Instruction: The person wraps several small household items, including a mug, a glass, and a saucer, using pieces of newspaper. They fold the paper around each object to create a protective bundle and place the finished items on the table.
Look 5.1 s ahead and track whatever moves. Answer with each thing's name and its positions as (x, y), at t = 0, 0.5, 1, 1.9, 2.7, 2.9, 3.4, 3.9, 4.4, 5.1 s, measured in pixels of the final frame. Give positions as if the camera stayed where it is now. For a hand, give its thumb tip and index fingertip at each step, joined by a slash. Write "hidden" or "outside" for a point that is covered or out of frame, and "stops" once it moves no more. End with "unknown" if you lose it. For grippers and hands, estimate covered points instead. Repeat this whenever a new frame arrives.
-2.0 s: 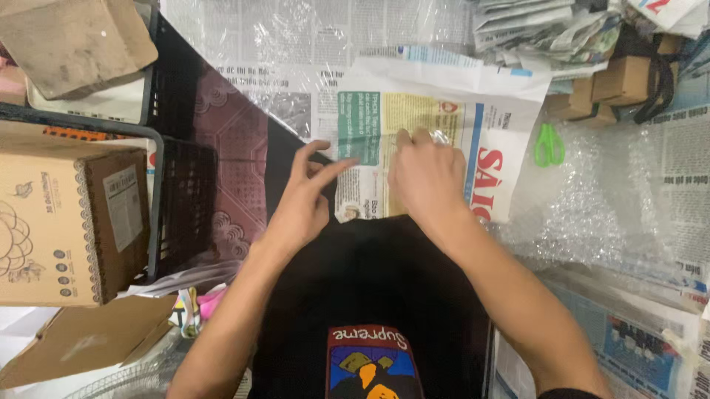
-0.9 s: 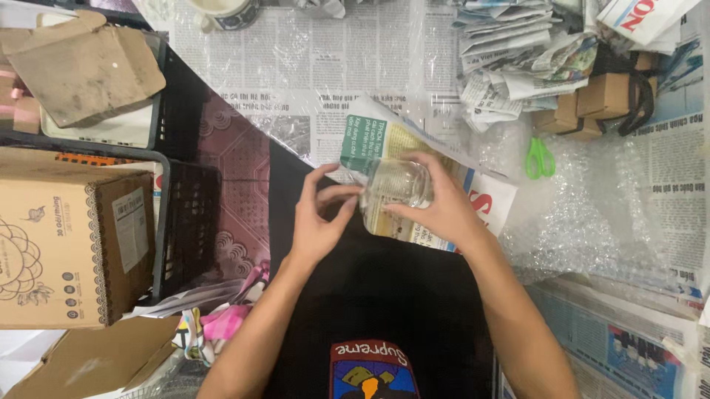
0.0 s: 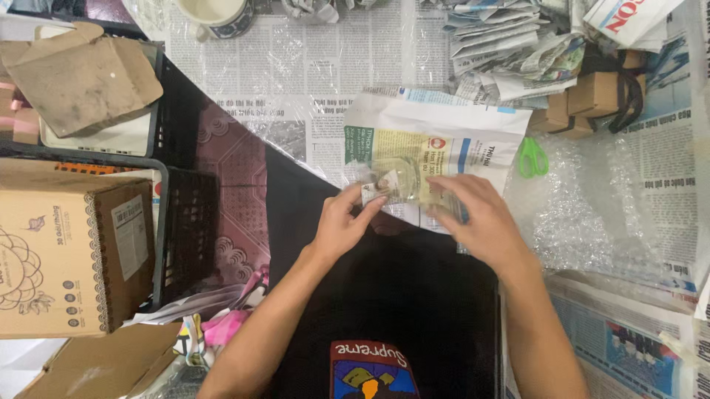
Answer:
clear drinking glass: (406, 182) (401, 179) (381, 177) hidden hidden hidden hidden hidden hidden hidden
newspaper sheet with green and yellow panels: (433, 155) (430, 150) (433, 152) (442, 149) (442, 153) (444, 152) (447, 151) (446, 154) stops
left hand: (381, 200)/(377, 186) (382, 196)/(375, 191) (384, 198)/(345, 164) (384, 198)/(371, 169) (379, 192)/(365, 152) (357, 174)/(348, 135) (369, 167)/(367, 136) (374, 167)/(367, 146) (367, 174)/(369, 160) (369, 165)/(383, 135)
right hand: (428, 215)/(431, 180) (413, 205)/(411, 168) (383, 208)/(382, 156) (384, 201)/(390, 146) stops

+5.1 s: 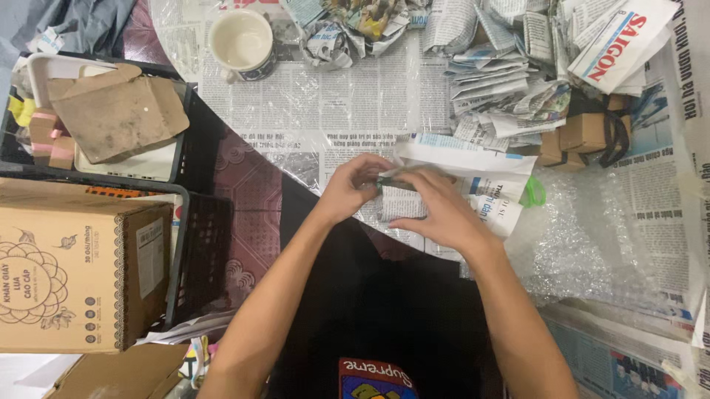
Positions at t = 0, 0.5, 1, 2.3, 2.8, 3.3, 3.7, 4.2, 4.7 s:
newspaper sheet with green and yellow panels: (455, 186) (455, 183) (456, 182) (451, 187) (456, 187) (453, 186) (468, 179) (467, 211) (440, 246)
left hand: (377, 193)/(391, 165) (381, 191)/(381, 181) (379, 181)/(396, 167) (411, 221)/(404, 175) (416, 225)/(412, 145) (421, 217)/(431, 163) (428, 236)/(422, 176) (447, 273)/(442, 207) (435, 271)/(440, 215)
right hand: (389, 229)/(395, 177) (395, 230)/(403, 182) (400, 215)/(408, 180) (412, 204)/(416, 173) (419, 195)/(416, 188) (425, 197)/(430, 188) (414, 240)/(422, 204) (435, 225)/(439, 195) (430, 240)/(432, 210)

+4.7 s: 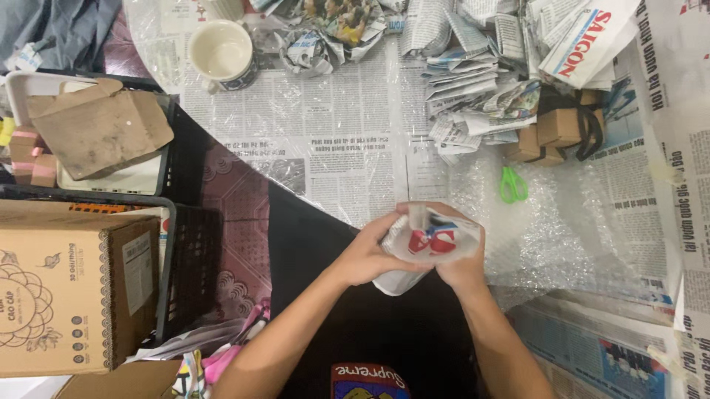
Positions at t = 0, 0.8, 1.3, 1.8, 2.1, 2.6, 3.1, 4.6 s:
newspaper sheet with green and yellow panels: (424, 246) (398, 252) (410, 227) (405, 228) (365, 236) (355, 238) (369, 234) (359, 260)
newspaper sheet with red SAIGON masthead and blue headline: (588, 43) (588, 43) (588, 43) (588, 43) (588, 43) (589, 51) (437, 185) (390, 192)
left hand: (420, 270)/(423, 216) (392, 225)/(411, 227) (435, 273)/(390, 183) (424, 257)/(408, 204) (383, 250)/(376, 223) (369, 252)/(365, 225) (363, 262)/(390, 212) (357, 292)/(366, 223)
right hand: (414, 240)/(415, 211) (389, 281)/(404, 219) (430, 231)/(412, 208) (442, 211)/(431, 183) (539, 102)/(583, 91) (563, 89)/(580, 90) (462, 202)/(458, 186) (437, 222)/(432, 209)

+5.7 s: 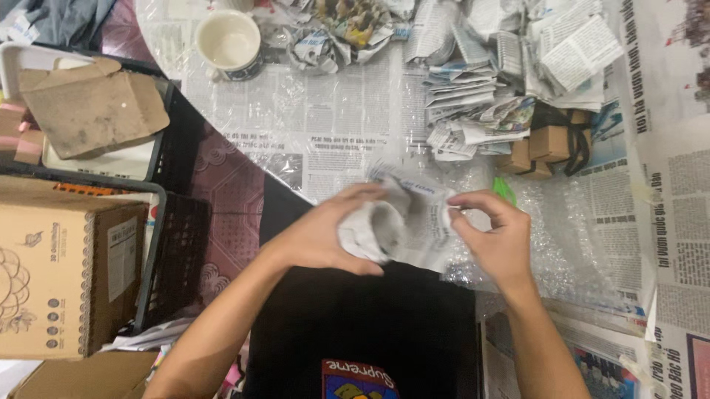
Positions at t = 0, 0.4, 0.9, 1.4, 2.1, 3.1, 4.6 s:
newspaper sheet with green and yellow panels: (372, 231) (361, 205) (330, 165) (384, 172) hidden hidden hidden
newspaper sheet with red SAIGON masthead and blue headline: (413, 216) (455, 193) (426, 199) (440, 210) (427, 163) (388, 169) (399, 232)
left hand: (373, 278)/(391, 197) (375, 237)/(361, 170) (363, 183)/(328, 145) (415, 190)/(365, 158) (377, 175)/(372, 168) (354, 169)/(342, 163) (323, 204)/(379, 218)
right hand: (454, 215)/(453, 202) (499, 228)/(488, 190) (458, 227)/(454, 212) (461, 237)/(456, 215) (405, 187)/(403, 169) (374, 216)/(359, 163) (384, 249)/(385, 242)

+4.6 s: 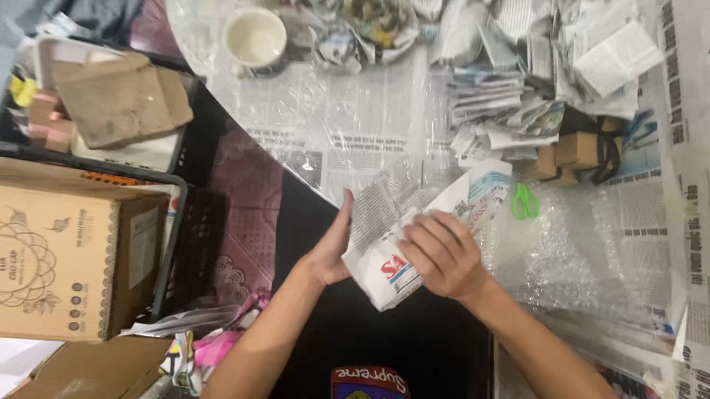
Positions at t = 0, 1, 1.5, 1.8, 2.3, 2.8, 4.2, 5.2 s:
newspaper sheet with red SAIGON masthead and blue headline: (419, 231) (418, 249) (435, 251) (435, 246) (433, 256) (414, 239) (432, 303) (393, 256)
left hand: (341, 199)/(396, 215) (394, 275)/(396, 244) (406, 311)/(385, 237) (409, 296)/(399, 233) (425, 289)/(417, 204) (437, 271)/(429, 209) (457, 316)/(449, 275) (375, 215)/(386, 219)
right hand: (403, 247)/(405, 241) (396, 287)/(397, 250) (412, 272)/(398, 230) (406, 286)/(403, 231) (404, 279)/(414, 237) (396, 277)/(412, 227) (418, 327)/(416, 285) (403, 277)/(405, 243)

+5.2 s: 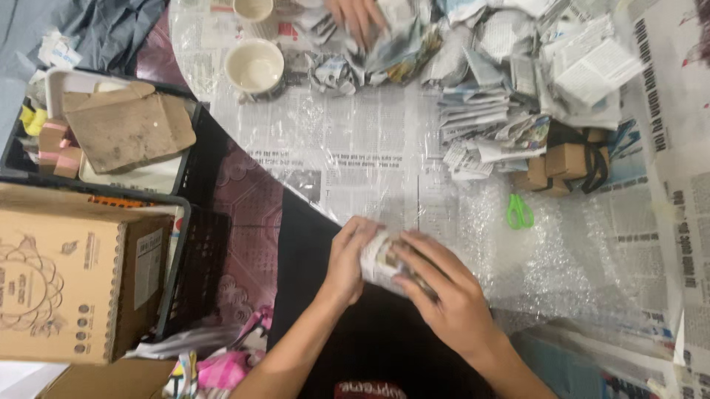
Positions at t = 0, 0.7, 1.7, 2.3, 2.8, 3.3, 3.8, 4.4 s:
newspaper sheet with red SAIGON masthead and blue headline: (388, 262) (392, 260) (390, 282) (396, 274) (397, 265) (405, 245) (420, 183) (415, 170)
left hand: (371, 223)/(381, 226) (374, 221)/(390, 229) (384, 240)/(399, 250) (380, 237)/(397, 246) (382, 258)/(386, 240) (394, 231)/(404, 217) (398, 157)/(410, 150) (382, 143)/(403, 146)
right hand: (398, 281)/(398, 247) (368, 295)/(390, 256) (390, 280)/(399, 245) (372, 290)/(389, 287) (423, 260)/(400, 263) (433, 223)/(414, 224) (442, 171)/(420, 175) (407, 205)/(407, 169)

